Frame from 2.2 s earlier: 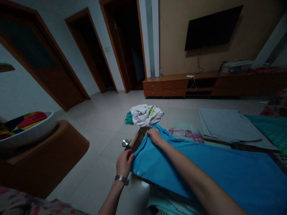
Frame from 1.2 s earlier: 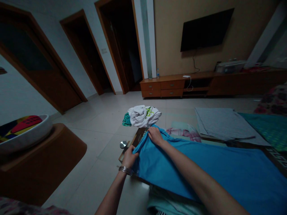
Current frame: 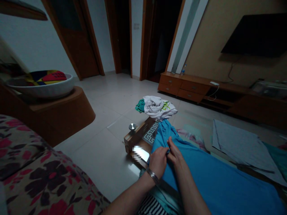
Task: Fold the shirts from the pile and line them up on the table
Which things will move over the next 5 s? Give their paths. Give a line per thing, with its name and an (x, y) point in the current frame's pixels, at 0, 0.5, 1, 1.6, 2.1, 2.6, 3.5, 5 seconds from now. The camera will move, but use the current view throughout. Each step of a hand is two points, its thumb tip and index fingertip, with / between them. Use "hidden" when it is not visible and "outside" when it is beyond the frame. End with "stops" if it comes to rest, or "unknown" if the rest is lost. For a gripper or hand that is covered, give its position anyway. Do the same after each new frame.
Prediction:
blue T-shirt: (209, 178) (203, 179) (204, 176) (198, 175) (197, 168) (195, 168) (195, 168) (196, 174)
white shirt with lime green print: (159, 107) (159, 107) (159, 107) (159, 107) (159, 104) (161, 102) (164, 102) (164, 102)
left hand: (164, 154)/(170, 149) (144, 142)/(148, 136) (150, 139)/(149, 132) (165, 143)/(166, 134) (164, 142)/(165, 133) (165, 142)/(166, 133) (164, 140)/(163, 131) (158, 145)/(162, 140)
right hand: (167, 136)/(163, 141) (164, 139)/(162, 136) (181, 137)/(178, 136) (184, 126)/(183, 125) (157, 116)/(157, 112) (171, 111)/(171, 111) unknown

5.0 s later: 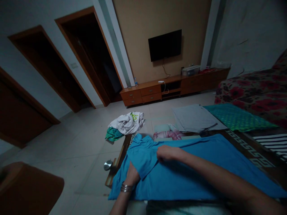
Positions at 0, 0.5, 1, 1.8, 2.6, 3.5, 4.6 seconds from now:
left hand: (142, 168)/(143, 160) (142, 168)/(143, 159) (143, 168)/(144, 159) (143, 168)/(145, 161) (142, 167)/(142, 157) (136, 169)/(138, 170) (139, 179)/(142, 178)
right hand: (164, 161)/(161, 163) (149, 136)/(148, 134) unknown

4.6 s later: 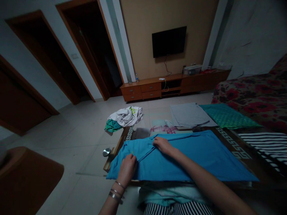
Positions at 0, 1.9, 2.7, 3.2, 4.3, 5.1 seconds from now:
blue T-shirt: (176, 158) (175, 157) (173, 156) (173, 156) (172, 156) (170, 155)
left hand: (134, 163)/(136, 162) (127, 155)/(129, 154) (147, 145)/(147, 134) (145, 143)/(148, 137) (144, 134)/(145, 131) (154, 148)/(157, 144)

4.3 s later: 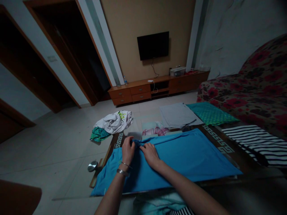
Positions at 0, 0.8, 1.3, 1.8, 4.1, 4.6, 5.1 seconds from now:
blue T-shirt: (164, 161) (162, 161) (157, 161) (159, 160) (159, 160) (159, 160) (175, 148)
left hand: (133, 142)/(134, 138) (145, 156)/(148, 151) (145, 157)/(149, 151) (148, 163)/(148, 152) unknown
right hand: (143, 150)/(140, 148) (145, 142)/(143, 141) (153, 139)/(150, 137) (197, 135)/(197, 130) (160, 152)/(156, 145) (231, 152)/(233, 148) (227, 160)/(231, 158)

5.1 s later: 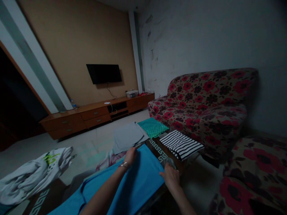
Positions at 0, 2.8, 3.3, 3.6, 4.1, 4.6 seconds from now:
blue T-shirt: (123, 182) outside outside outside outside outside
left hand: (135, 154)/(138, 150) outside outside outside outside outside
right hand: (163, 173)/(165, 169) outside (103, 187)/(104, 179) (112, 196)/(111, 186) outside (124, 213)/outside

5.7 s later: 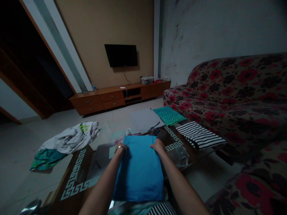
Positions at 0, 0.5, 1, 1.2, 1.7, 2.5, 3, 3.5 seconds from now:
blue T-shirt: (139, 167) (139, 170) (141, 170) (149, 166) (157, 168) (182, 121) (171, 107) (169, 111)
right hand: (150, 147)/(153, 144) (149, 146)/(148, 145) (154, 151)/(154, 146) (163, 150)/(162, 144) (171, 149)/(170, 144) (193, 109)/(192, 106) (175, 95)/(177, 93) (183, 108)/(184, 108)

